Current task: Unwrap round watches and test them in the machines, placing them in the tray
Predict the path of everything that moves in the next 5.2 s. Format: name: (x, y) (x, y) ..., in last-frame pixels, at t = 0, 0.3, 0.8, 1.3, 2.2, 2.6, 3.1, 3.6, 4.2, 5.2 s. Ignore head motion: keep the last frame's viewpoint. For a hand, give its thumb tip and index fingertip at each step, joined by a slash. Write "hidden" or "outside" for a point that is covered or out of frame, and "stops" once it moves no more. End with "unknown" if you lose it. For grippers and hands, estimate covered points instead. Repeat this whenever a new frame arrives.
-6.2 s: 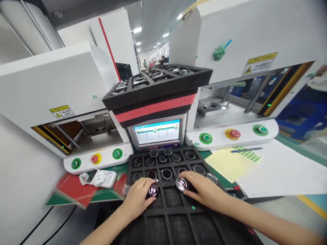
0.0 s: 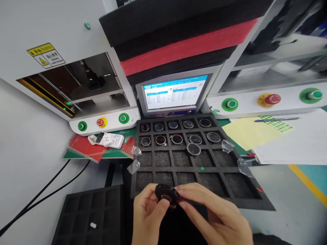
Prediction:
round black smartwatch: (167, 194) (167, 206) (166, 209) (168, 211) (179, 187) (182, 180) (185, 183) (180, 184) (185, 186) (185, 189)
clear protective film: (245, 167) (245, 167) (245, 167) (245, 167) (245, 167) (248, 164) (221, 201) (201, 202) (188, 201) (187, 198)
left hand: (170, 196)/(171, 198) (172, 207)/(170, 203) (172, 214)/(171, 208) (173, 216)/(171, 209) unknown
right hand: (182, 201)/(178, 196) (180, 211)/(180, 213) (179, 214)/(182, 216) (181, 217)/(186, 226) (198, 209)/(196, 214) (248, 157)/(259, 147) (229, 189)/(240, 173) (206, 194)/(217, 182) (194, 196)/(203, 187) (193, 199)/(204, 191)

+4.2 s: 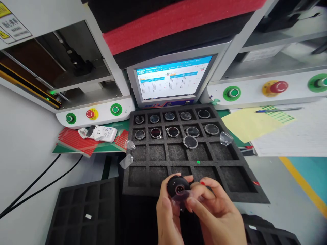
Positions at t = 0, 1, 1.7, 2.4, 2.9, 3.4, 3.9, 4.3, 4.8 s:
round black smartwatch: (178, 188) (178, 190) (149, 183) (137, 151) stops
round black smartwatch: (190, 142) (190, 142) (190, 142) (190, 142) (190, 142) (185, 136) (195, 180) (191, 196) (192, 198)
clear protective film: (181, 197) (180, 194) (151, 185) hidden hidden hidden hidden hidden hidden
left hand: (163, 191)/(178, 178) (179, 191)/(180, 180) (148, 180)/(155, 173) (137, 153)/(140, 150) (143, 152)/(146, 151) (188, 141)/(195, 143) (203, 183)/(195, 182) (194, 199)/(195, 193) (199, 200)/(197, 195)
right hand: (187, 194)/(198, 184) (186, 197)/(198, 187) (205, 178)/(210, 174) (213, 183)/(222, 177) (225, 182)/(229, 179) (244, 187)/(251, 179) (214, 188)/(229, 176) (206, 199)/(222, 191) (206, 199)/(220, 192)

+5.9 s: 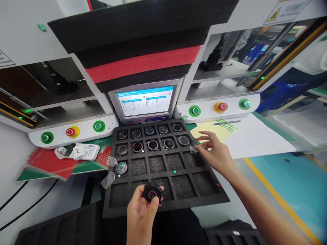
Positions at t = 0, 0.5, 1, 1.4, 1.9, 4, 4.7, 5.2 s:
round black smartwatch: (152, 194) (155, 191) (153, 201) (156, 201) (158, 204) (141, 171) stops
clear protective film: (194, 148) (169, 205) (162, 209) (159, 212) (160, 207) hidden hidden hidden
left hand: (159, 192)/(155, 190) (157, 192)/(161, 190) (156, 197)/(160, 197) (139, 198)/(160, 191) (153, 200)/(163, 193) outside outside outside
right hand: (195, 145)/(199, 134) (182, 199)/(186, 172) (174, 204)/(182, 174) (168, 207)/(176, 176) (168, 199)/(177, 176) unknown

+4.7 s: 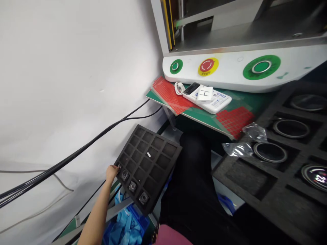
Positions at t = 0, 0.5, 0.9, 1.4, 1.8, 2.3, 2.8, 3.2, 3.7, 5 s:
clear protective film: (118, 167) (116, 166) (215, 190) outside outside hidden hidden hidden hidden hidden
left hand: (120, 165)/(117, 166) (117, 159)/(116, 160) (210, 185)/(202, 186) outside unknown

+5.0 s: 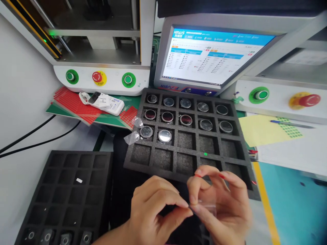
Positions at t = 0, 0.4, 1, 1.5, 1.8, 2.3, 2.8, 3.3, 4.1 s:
clear protective film: (203, 208) (202, 207) (209, 206) (206, 214) (197, 207) (192, 208) (190, 209) (179, 193) (135, 179)
left hand: (198, 211)/(189, 210) (190, 204)/(187, 209) (189, 208)/(182, 212) (192, 207)/(189, 209) (190, 211)/(185, 212) (195, 222)/(183, 201) (186, 213)/(184, 213) (172, 191)/(174, 198) (125, 174)/(125, 168)
right hand: (197, 199)/(223, 176) (195, 197)/(219, 175) (199, 191)/(237, 176) (195, 200)/(229, 189) (195, 197)/(227, 183) (195, 198)/(231, 187) (187, 195)/(207, 174) (179, 192)/(203, 171) (138, 173)/(140, 156)

